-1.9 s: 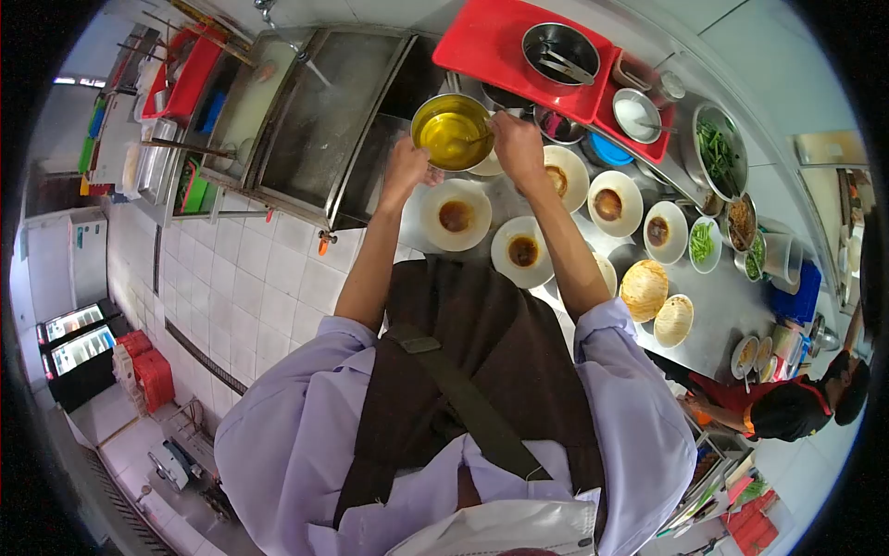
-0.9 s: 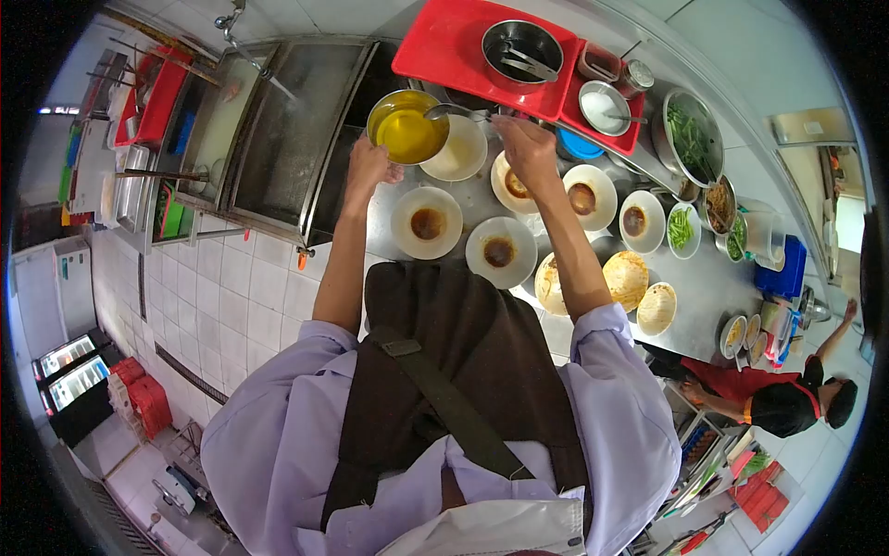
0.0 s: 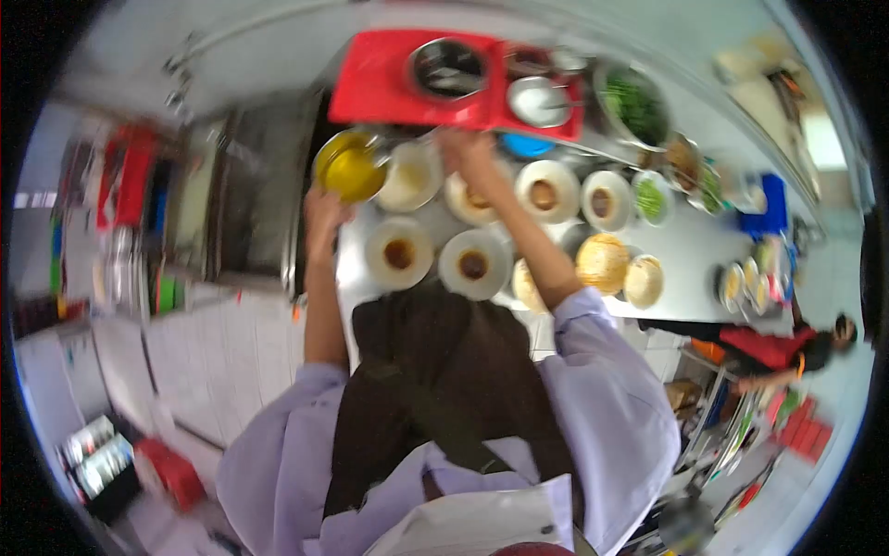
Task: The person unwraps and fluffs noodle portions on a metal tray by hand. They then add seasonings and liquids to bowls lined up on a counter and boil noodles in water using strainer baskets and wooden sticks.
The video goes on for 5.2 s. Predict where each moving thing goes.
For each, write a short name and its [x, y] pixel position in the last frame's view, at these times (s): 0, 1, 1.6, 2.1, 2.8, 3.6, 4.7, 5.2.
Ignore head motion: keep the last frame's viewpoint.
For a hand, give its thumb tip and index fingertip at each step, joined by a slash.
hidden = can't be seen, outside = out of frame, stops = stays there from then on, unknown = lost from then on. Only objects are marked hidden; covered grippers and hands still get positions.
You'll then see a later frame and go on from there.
steel pot of yellow oil: [351, 165] [332, 63] [363, 48] [365, 48] [380, 56] stops
small metal oil ladle: [393, 140] [383, 138] hidden hidden hidden hidden [381, 48] [381, 48]
steel pot of dark sauce: [447, 69] [447, 69] [447, 69] [447, 69] [447, 69] [446, 69] [372, 170] [365, 186]
left hand: [340, 182]/[340, 179] [312, 73]/[314, 82] [364, 72]/[361, 64] [369, 53]/[375, 49] [412, 60]/[402, 70] [431, 81]/[435, 73] [355, 193]/[360, 181] [354, 206]/[352, 198]
right hand: [443, 146]/[439, 139] [477, 198]/[485, 193] [550, 271]/[548, 268] [579, 284]/[575, 283] [591, 286]/[586, 283] [540, 241]/[537, 241] [415, 166]/[422, 152] [398, 163]/[403, 148]

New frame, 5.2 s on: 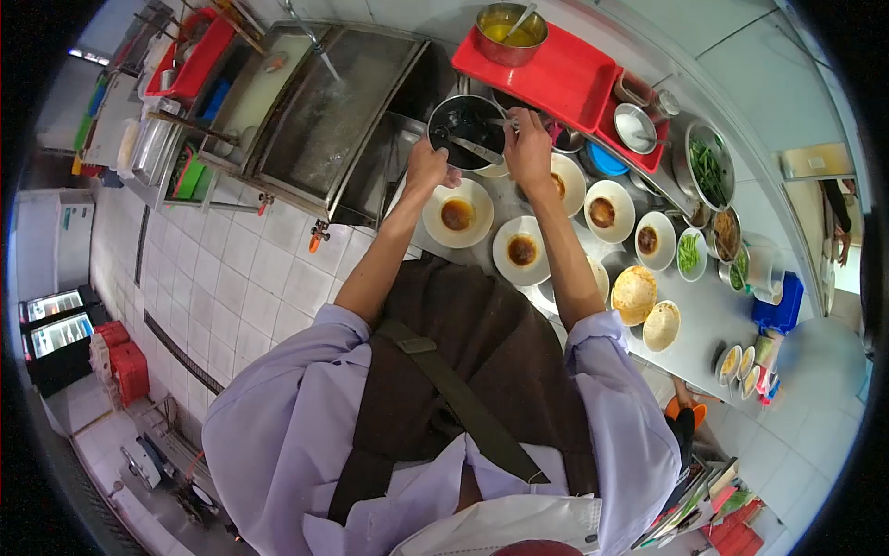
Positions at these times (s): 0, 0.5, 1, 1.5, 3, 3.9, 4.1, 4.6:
steel pot of dark sauce: [467, 132] [477, 130] [482, 121] [462, 112] [576, 73] stops
metal dark sauce spoon: [497, 111] [498, 132] [501, 129] [511, 130] [586, 79] stops
steel bowl of white seasoning: [635, 128] [635, 128] [635, 128] [635, 128] [629, 126] [505, 147] [489, 140] [487, 130]
small metal seasoning spoon: [643, 138] [643, 138] [643, 138] [643, 138] [643, 137] [524, 148] [507, 139] [503, 135]
left hand: [445, 147]/[445, 140] [456, 146]/[458, 136] [461, 137]/[461, 124] [445, 128]/[443, 115] [557, 74]/[556, 78] [486, 127]/[480, 120] [466, 119]/[462, 118] [466, 114]/[462, 110]
right hand: [508, 124]/[518, 112] [514, 139]/[528, 129] [520, 141]/[532, 130] [553, 138]/[560, 132] [645, 142]/[645, 148] [546, 143]/[545, 143] [527, 135]/[527, 131] [517, 125]/[512, 125]

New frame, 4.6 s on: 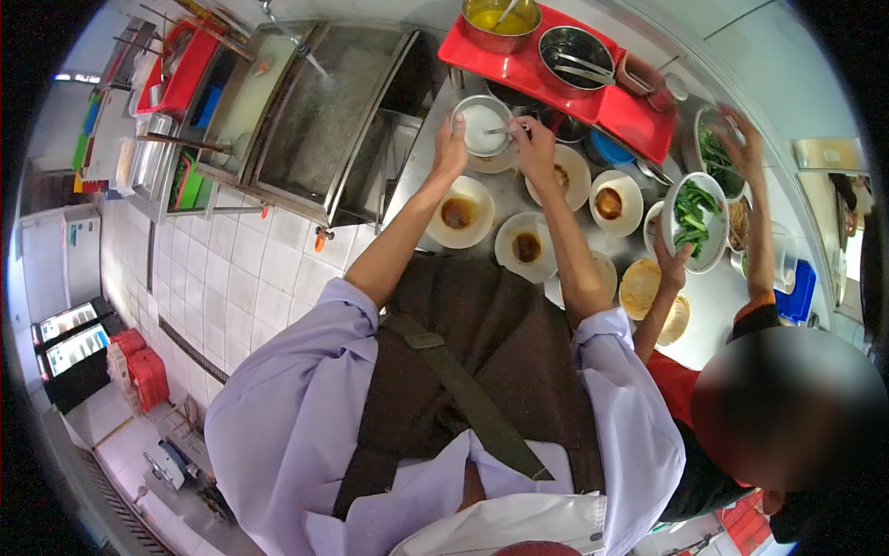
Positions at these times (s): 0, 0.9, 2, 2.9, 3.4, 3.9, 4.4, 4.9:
steel bowl of white seasoning: [482, 125] [505, 117] [633, 112] stops
small metal seasoning spoon: [499, 131] [525, 122] hidden hidden [631, 111] stops
steel seasoning shaker: [670, 92] [670, 92] [670, 92] [672, 102] [688, 58] [512, 144] [499, 143] [522, 149]
left hand: [458, 111]/[454, 106] [483, 96]/[486, 93] [534, 140]/[538, 137] [673, 94]/[694, 91] [685, 64]/[705, 51] [493, 132]/[488, 112] [381, 162]/[381, 154] [386, 164]/[387, 156]
right hand: [513, 120]/[509, 120] [509, 140]/[552, 100] [610, 115]/[642, 117] [587, 179]/[605, 174] [548, 179]/[563, 168] [504, 153]/[527, 135] [482, 150]/[508, 127] [506, 147]/[542, 138]

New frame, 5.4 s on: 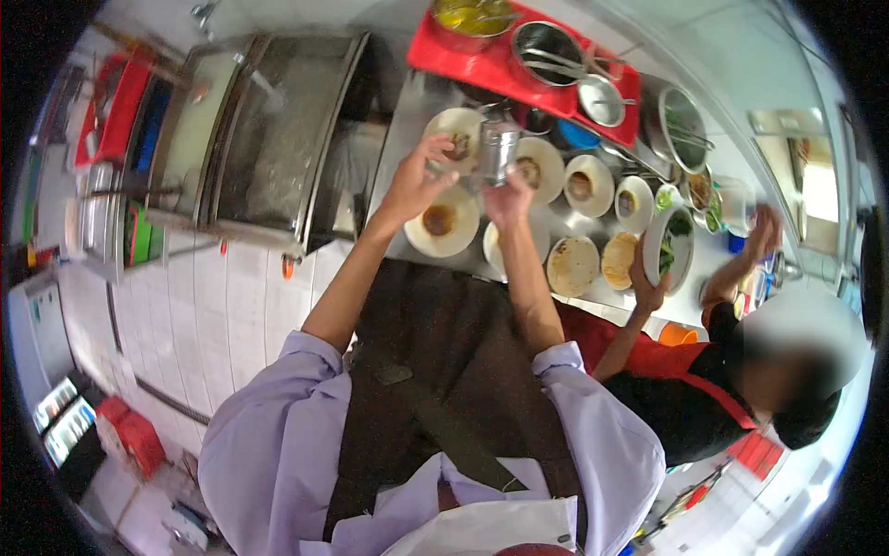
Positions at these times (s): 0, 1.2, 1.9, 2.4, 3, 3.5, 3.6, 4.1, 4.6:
steel seasoning shaker: [497, 150] [636, 72] stops
plastic tub of brown sauce: [603, 65] [615, 49] [486, 114] [424, 134] [464, 123] [615, 53] [621, 45] [606, 62] [631, 72]
thin metal sauce spoon: [632, 52] [632, 52] [503, 100] [469, 124] [500, 122] [599, 47] [607, 44] [596, 60] hidden
left hand: [453, 169]/[447, 137] [602, 32]/[602, 25] [465, 105]/[467, 87] [408, 131]/[405, 113] [441, 120]/[440, 102] [596, 35]/[600, 22] [604, 32]/[607, 20] [592, 46]/[589, 41] [516, 114]/[516, 94]
right hand: [509, 165]/[500, 144] [648, 58]/[666, 53] [520, 92]/[523, 94] [491, 118]/[493, 121] [520, 127]/[527, 120] [640, 115]/[646, 107] [638, 112]/[643, 104] [627, 104]/[628, 98] [580, 93]/[583, 87]

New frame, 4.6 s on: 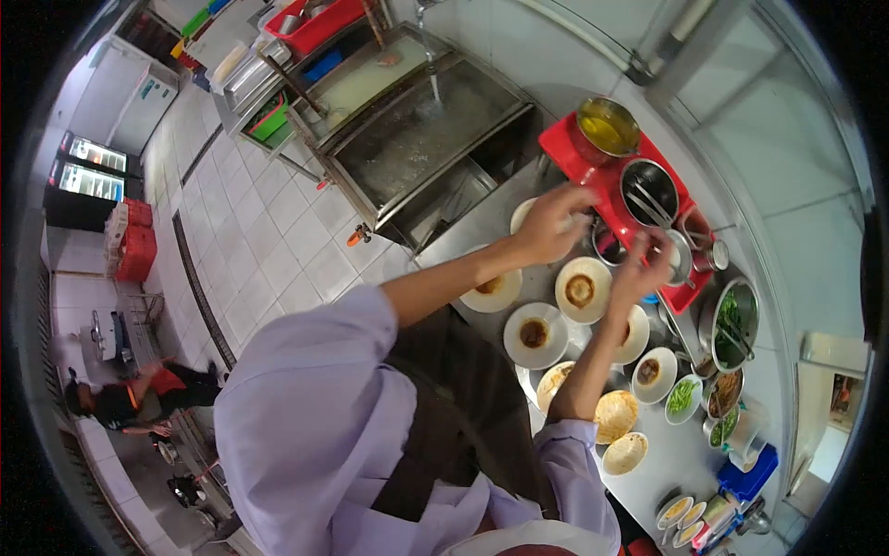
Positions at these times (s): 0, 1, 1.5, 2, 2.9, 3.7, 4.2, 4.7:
strainer basket with wooden handle: hidden [314, 17] [314, 17] [319, 14] [292, 5] [320, 20] [311, 23] [315, 26]
left hand: [582, 216]/[590, 200] [215, 225]/[216, 222] [198, 101]/[198, 98] [219, 64]/[220, 56] outside outside outside outside
right hand: [644, 229]/[650, 226] [407, 3]/outside [245, 10]/[250, 8] [319, 13]/[324, 4] [276, 8]/[281, 6] [297, 18]/[300, 18] [281, 24]/[286, 20] [252, 32]/[254, 28]

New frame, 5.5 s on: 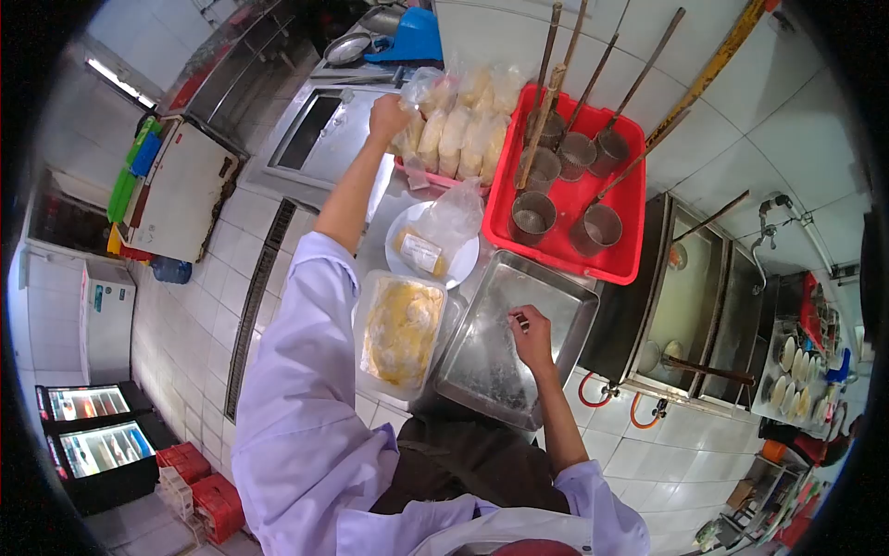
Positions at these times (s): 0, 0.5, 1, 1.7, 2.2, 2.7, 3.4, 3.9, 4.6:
yellow noodle portion: [407, 136] [405, 134] [410, 137] [509, 362] [519, 372] [520, 375] [514, 372] [525, 368] [521, 366]
left hand: [412, 109]/[404, 101] [413, 122]/[422, 108] [412, 129]/[419, 115] [516, 342]/[512, 341] [521, 365]/[523, 357] [527, 371]/[526, 361] [518, 369]/[515, 360] [518, 367]/[525, 358] [515, 367]/[518, 355]
right hand: [513, 316]/[513, 311] [534, 340]/[535, 335] [541, 348]/[544, 342] [514, 338]/[508, 335] [532, 363]/[532, 357] [534, 376]/[538, 367] [531, 363]/[529, 354] stops

